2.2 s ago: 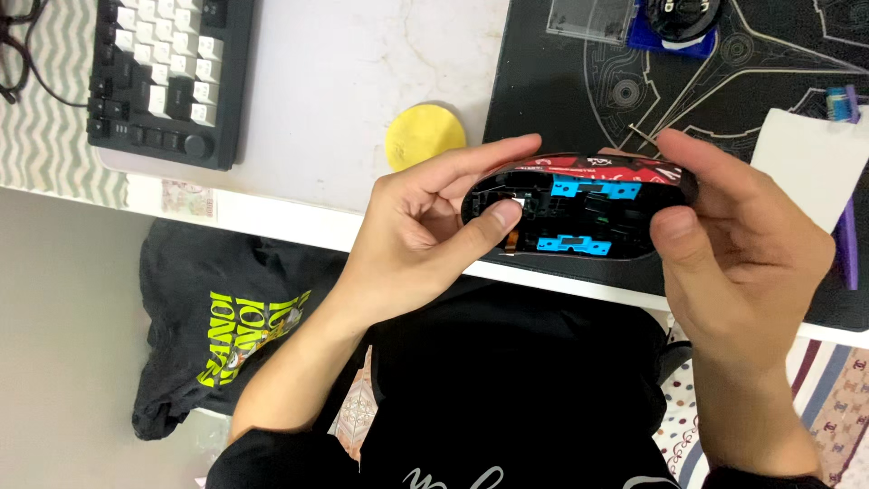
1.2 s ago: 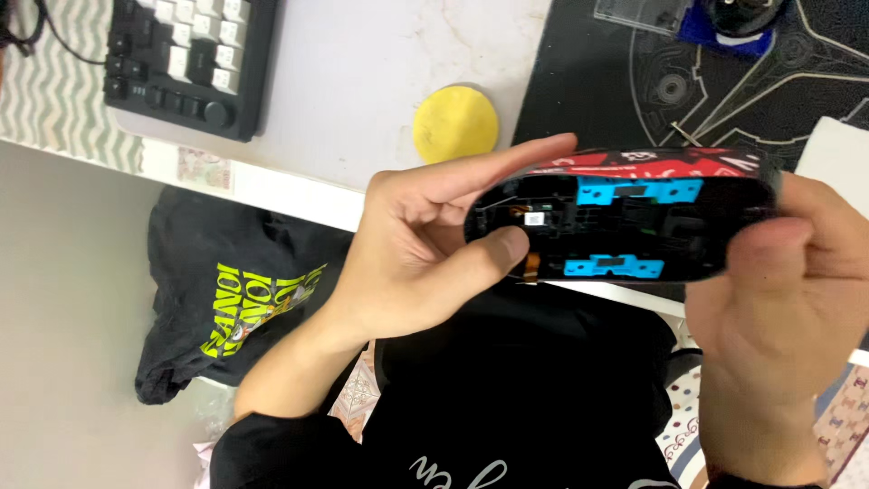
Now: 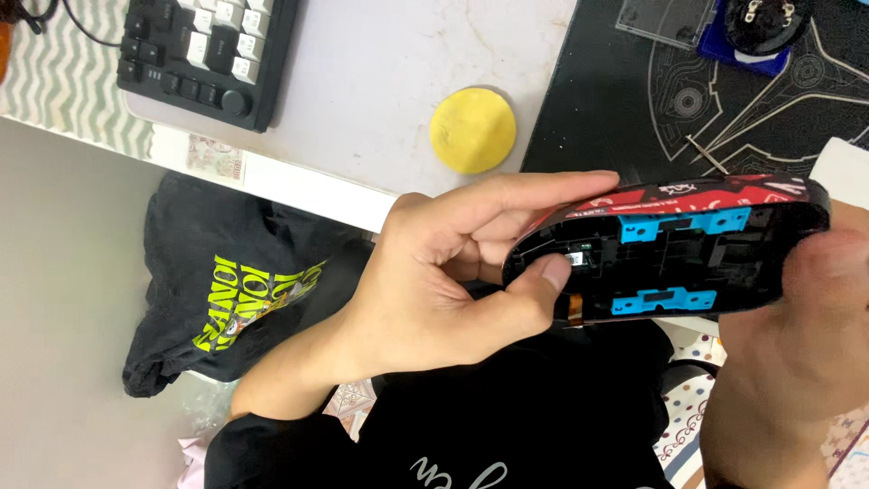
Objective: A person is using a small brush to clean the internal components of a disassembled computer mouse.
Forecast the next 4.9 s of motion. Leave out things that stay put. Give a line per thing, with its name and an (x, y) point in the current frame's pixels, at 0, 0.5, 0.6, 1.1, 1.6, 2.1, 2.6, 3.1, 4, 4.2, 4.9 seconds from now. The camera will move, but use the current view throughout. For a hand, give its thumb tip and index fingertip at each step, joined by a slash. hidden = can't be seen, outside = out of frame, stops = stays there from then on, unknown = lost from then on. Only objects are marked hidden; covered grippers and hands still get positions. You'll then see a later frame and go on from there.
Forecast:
red and black mouse top shell: (665, 253) (654, 259) (655, 259) (624, 265) (572, 249) (562, 243) (587, 259) (589, 227) (592, 227) (588, 229) (571, 262)
left hand: (565, 261)/(602, 181) (544, 252)/(595, 185) (543, 246)/(594, 183) (537, 226)/(584, 181) (496, 227)/(540, 166) (495, 217)/(539, 156) (517, 244)/(559, 181) (514, 220)/(550, 155) (587, 219)/(617, 206) (582, 229)/(621, 219) (586, 268)/(612, 236)
right hand: (839, 237)/(732, 168) (817, 276)/(753, 222) (835, 296)/(771, 216) (824, 261)/(712, 221) (733, 231)/(678, 198) (715, 219)/(696, 210) (730, 221)/(709, 205) (748, 213)/(704, 188) (621, 283)/(651, 231) (645, 280)/(647, 258) (642, 311)/(654, 274)

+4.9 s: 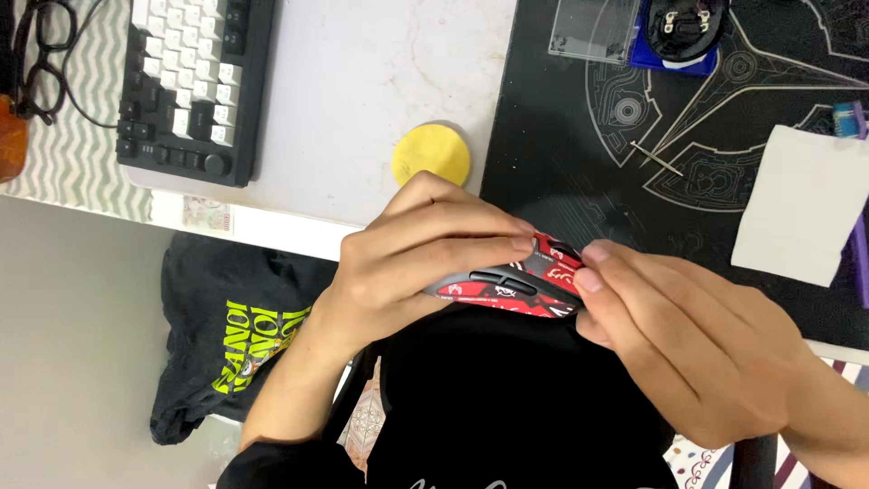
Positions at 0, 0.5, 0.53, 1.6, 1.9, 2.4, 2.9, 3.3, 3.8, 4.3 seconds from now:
red and black mouse top shell: (505, 276) (510, 283) (508, 284) (520, 261) (533, 268) (554, 284) (541, 272) (532, 256) (505, 229) (480, 203)
red patterned mouse button cover: (557, 273) (559, 277) (559, 279) hidden hidden hidden hidden hidden (579, 187) (611, 164)
left hand: (507, 281)/(530, 249) (487, 279)/(522, 246) (490, 283)/(521, 247) (486, 269)/(521, 200) (481, 283)/(508, 209) (474, 287)/(512, 206) (474, 277)/(507, 208) (470, 253)/(494, 196) (475, 229)/(501, 177) (477, 192)/(496, 159)
right hand: (583, 314)/(587, 278) (591, 320)/(592, 281) (590, 321)/(591, 283) (631, 223)/(604, 198) (656, 243)/(625, 205) (714, 294)/(698, 225) (688, 268)/(676, 211) (670, 239)/(665, 191) (618, 188)/(603, 169) (639, 173)/(640, 158)

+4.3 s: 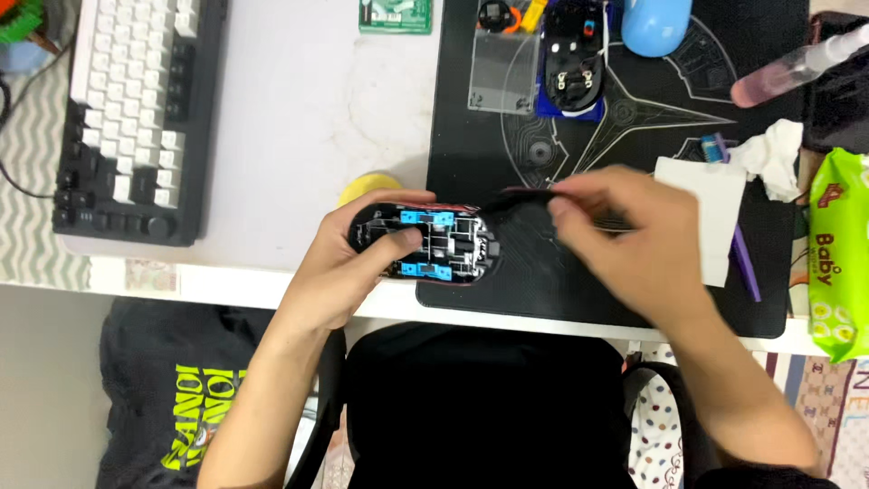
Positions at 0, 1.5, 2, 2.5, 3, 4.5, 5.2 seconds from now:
red and black mouse top shell: (424, 243) (108, 132) outside outside outside (65, 312) (215, 153)
red patterned mouse button cover: (532, 200) (291, 73) (291, 73) (283, 79) (294, 73) (284, 26) (284, 26)
round yellow sponge: (369, 192) (369, 192) (369, 192) (369, 192) (369, 192) (369, 192) (371, 211)
left hand: (419, 233)/(434, 203) (55, 169)/(98, 125) outside outside outside outside/(86, 233) (157, 196)/(192, 141)
right hand: (557, 206)/(555, 193) (322, 100)/(321, 97) (398, 131)/(378, 107) (308, 104)/(275, 66) (337, 97)/(301, 101) (287, 178)/(264, 108) (386, 260)/(356, 197)

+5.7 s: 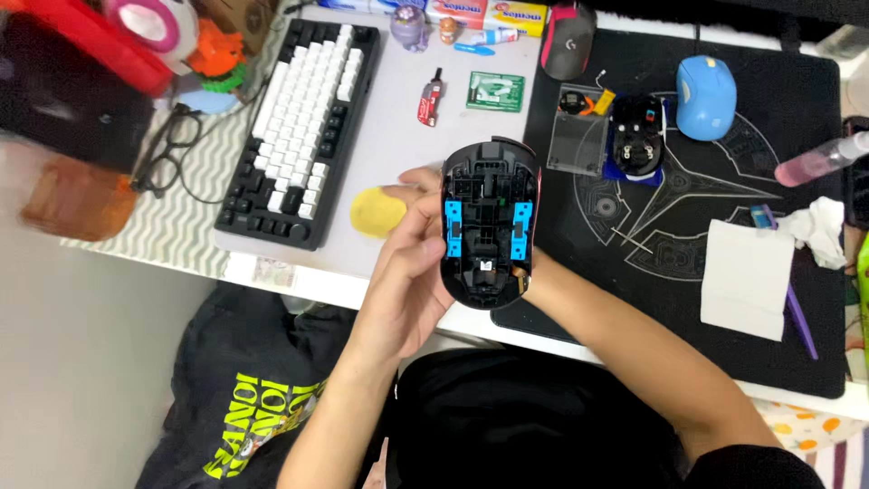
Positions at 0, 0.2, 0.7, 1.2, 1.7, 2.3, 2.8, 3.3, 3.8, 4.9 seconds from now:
red and black mouse top shell: (489, 224) (502, 227) (544, 250) (545, 259) (538, 277) (544, 287) (540, 288) (529, 279) (533, 284) (520, 281)
left hand: (439, 241)/(469, 200) (448, 243)/(477, 205) (502, 230)/(536, 214) (503, 233)/(533, 217) (495, 247)/(534, 227) (494, 245)/(536, 230) (492, 252)/(531, 230) (488, 245)/(523, 226) (487, 247)/(525, 229) (497, 241)/(537, 233)
right hand: (503, 182)/(470, 179) (564, 203)/(547, 184) (598, 234)/(585, 198) (619, 272)/(609, 226) (628, 269)/(612, 262) (616, 303)/(623, 265) (626, 313)/(623, 267) (599, 292)/(608, 256) (606, 303)/(605, 273) (591, 306)/(595, 262)

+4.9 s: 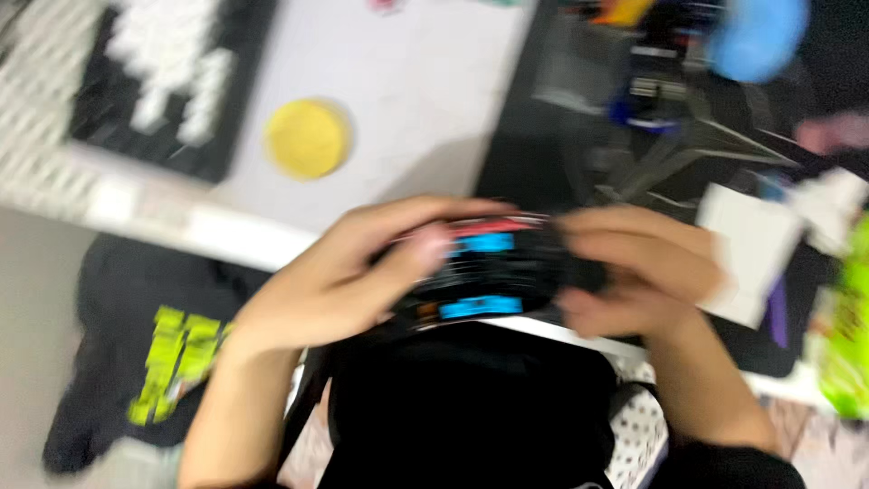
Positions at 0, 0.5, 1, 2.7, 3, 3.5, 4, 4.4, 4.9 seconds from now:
red and black mouse top shell: (478, 270) (455, 171) (446, 154) hidden (419, 197) (454, 235) (420, 259) (423, 261) (434, 244)
small metal screwdriver: hidden hidden (629, 206) hidden hidden (542, 443) (473, 437) (479, 424) (522, 411)
left hand: (449, 237)/(508, 214) (425, 167)/(469, 132) (414, 174)/(467, 100) unknown
right hand: (561, 295)/(575, 242) (702, 172)/(699, 143) (614, 205)/(616, 214) (443, 333)/(449, 343) (555, 418)/(515, 408) (551, 362)/(563, 386) (494, 335)/(515, 358) (496, 318)/(497, 323) (522, 339)/(506, 319)

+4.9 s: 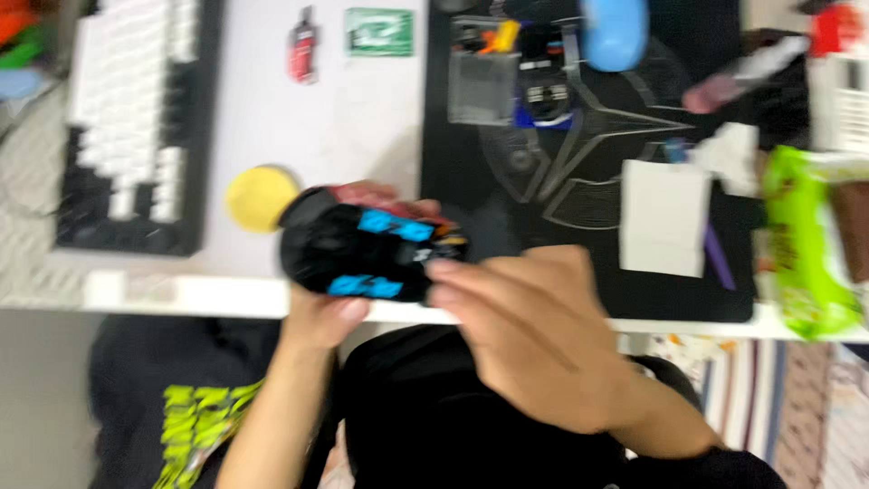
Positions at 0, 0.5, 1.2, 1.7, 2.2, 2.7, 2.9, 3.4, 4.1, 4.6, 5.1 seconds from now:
red and black mouse top shell: (373, 246) (370, 242) (388, 256) (387, 254) (383, 235) (417, 267) (438, 286) (435, 290) (415, 362) (289, 467) (276, 464)
red VOLTA mouse button cover: hidden hidden hidden hidden hidden hidden (472, 221) (473, 214) (405, 64) (314, 66) (324, 52)
small metal screwdriver: (476, 314) (488, 308) (491, 290) (505, 287) (516, 300) (629, 143) (521, 182) (518, 209) hidden hidden hidden
left hand: (361, 305)/(377, 203) (355, 296)/(378, 200) (384, 312)/(351, 220) (378, 308)/(370, 207) (373, 288)/(385, 193) (371, 288)/(434, 193) (385, 293)/(457, 216) (389, 290)/(462, 238) (385, 393)/(428, 319) outside/(347, 426) outside/(329, 420)
right hand: (457, 305)/(441, 292) (471, 286)/(481, 299) (477, 263)/(482, 276) (487, 263)/(494, 272) (503, 292)/(509, 291) (604, 172)/(595, 143) (497, 204)/(468, 192) (485, 211)/(499, 234) (430, 44)/(420, 50) (311, 92)/(325, 92) (328, 80)/(341, 73)

